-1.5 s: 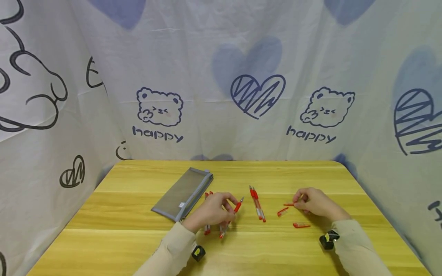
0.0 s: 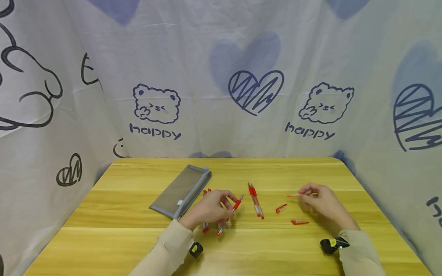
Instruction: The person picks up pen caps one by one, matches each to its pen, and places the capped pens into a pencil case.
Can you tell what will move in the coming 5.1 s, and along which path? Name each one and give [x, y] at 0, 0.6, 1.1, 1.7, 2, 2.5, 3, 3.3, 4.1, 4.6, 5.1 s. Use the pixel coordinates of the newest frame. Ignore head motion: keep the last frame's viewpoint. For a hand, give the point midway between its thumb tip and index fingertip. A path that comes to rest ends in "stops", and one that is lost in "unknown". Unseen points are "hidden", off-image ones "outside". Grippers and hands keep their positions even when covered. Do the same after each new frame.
red gel pen: [231, 215] [232, 216] [233, 216] [235, 216] [236, 216] [238, 215] [238, 215] [239, 215] [239, 214] stops
clear pen cap with red clip: [294, 196] [292, 189] [288, 187] [280, 190] [276, 190] [268, 192] [263, 195] [260, 196] [256, 197] stops
left hand: [234, 205] [235, 206] [237, 207] [239, 208] [239, 208] [241, 208] [242, 209] [242, 209] [242, 208] [243, 207] [245, 207]
right hand: [293, 192] [289, 182] [287, 180] [278, 181] [274, 182] [267, 183] [261, 187] [259, 189] [256, 190] [254, 187] [252, 187]

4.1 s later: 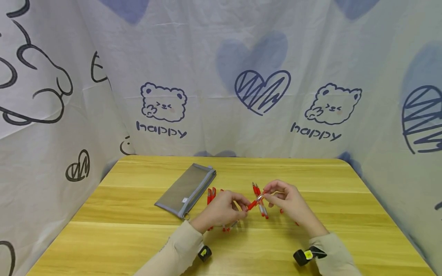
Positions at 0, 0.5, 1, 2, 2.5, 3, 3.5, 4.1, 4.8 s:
clear pen cap with red clip: [261, 196] [260, 195] [259, 195] [259, 193] [259, 196] [259, 195] [261, 194] [260, 195] [252, 193]
left hand: [246, 207] [248, 206] [250, 206] [252, 204] [253, 205] [253, 204] [253, 204] [254, 203] [249, 200]

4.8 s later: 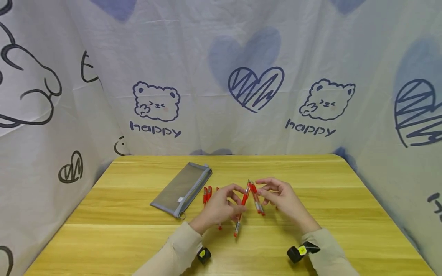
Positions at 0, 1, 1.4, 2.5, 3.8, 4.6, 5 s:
red gel pen: [242, 210] [231, 209] [230, 209] stops
clear pen cap with red clip: [247, 191] [232, 193] [230, 193] stops
left hand: [244, 198] [232, 196] [231, 197] [236, 191] [253, 189] [252, 188] [249, 188]
right hand: [254, 183] [266, 177] [270, 175] [280, 169] [293, 167] [301, 167] [301, 169]

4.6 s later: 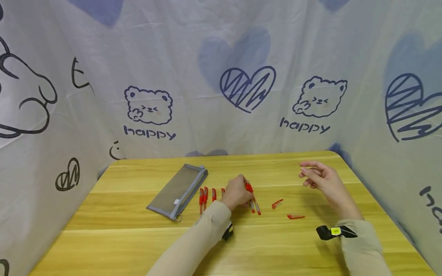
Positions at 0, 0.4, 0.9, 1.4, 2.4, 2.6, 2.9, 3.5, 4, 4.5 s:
red gel pen: [249, 195] [248, 196] [245, 197] [242, 197] [242, 198] [242, 199] [242, 201] [242, 203] [240, 205] [238, 205]
left hand: [247, 188] [244, 187] [242, 195] [241, 197] [241, 192] [242, 193] [243, 193] [242, 196] [241, 199] [238, 199]
right hand: [295, 166] [294, 167] [294, 169] [295, 169] [296, 170] [295, 172] [291, 181] [285, 200] [283, 208] [283, 212]

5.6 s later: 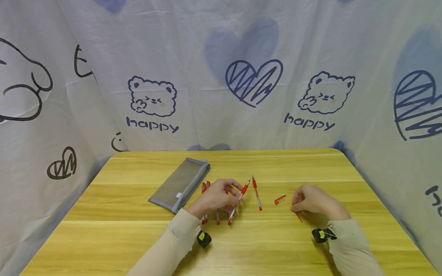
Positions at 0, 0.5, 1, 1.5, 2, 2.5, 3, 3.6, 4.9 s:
red gel pen: [240, 200] [240, 199] [241, 201] [243, 202] [244, 204] [247, 205] stops
clear pen cap with red clip: [298, 215] [297, 215] [296, 208] [289, 188] [283, 181] [274, 182] [266, 186] [262, 189] [260, 189]
left hand: [240, 193] [240, 194] [241, 195] [243, 197] [246, 198] stops
right hand: [288, 204] [289, 205] [290, 197] [286, 181] [282, 175] [273, 175] [267, 178] [262, 181] [260, 179]

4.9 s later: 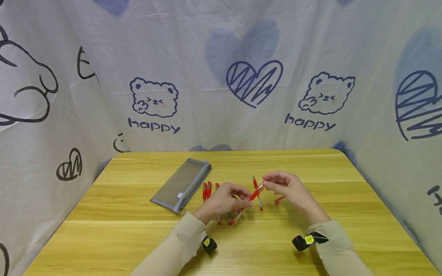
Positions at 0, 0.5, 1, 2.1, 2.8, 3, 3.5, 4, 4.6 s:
red gel pen: [248, 205] [249, 204] [249, 206] [250, 207] [239, 203] [238, 200] [248, 200] stops
clear pen cap with red clip: [260, 189] [259, 188] [259, 189] [257, 190] [242, 188] [239, 185] [248, 187] stops
left hand: [249, 198] [250, 198] [251, 198] [253, 196] [241, 190] [239, 188] [237, 185] [242, 185] [251, 186]
right hand: [260, 179] [260, 178] [258, 180] [257, 180] [269, 172] [270, 172] [273, 171] [276, 171] [280, 170]

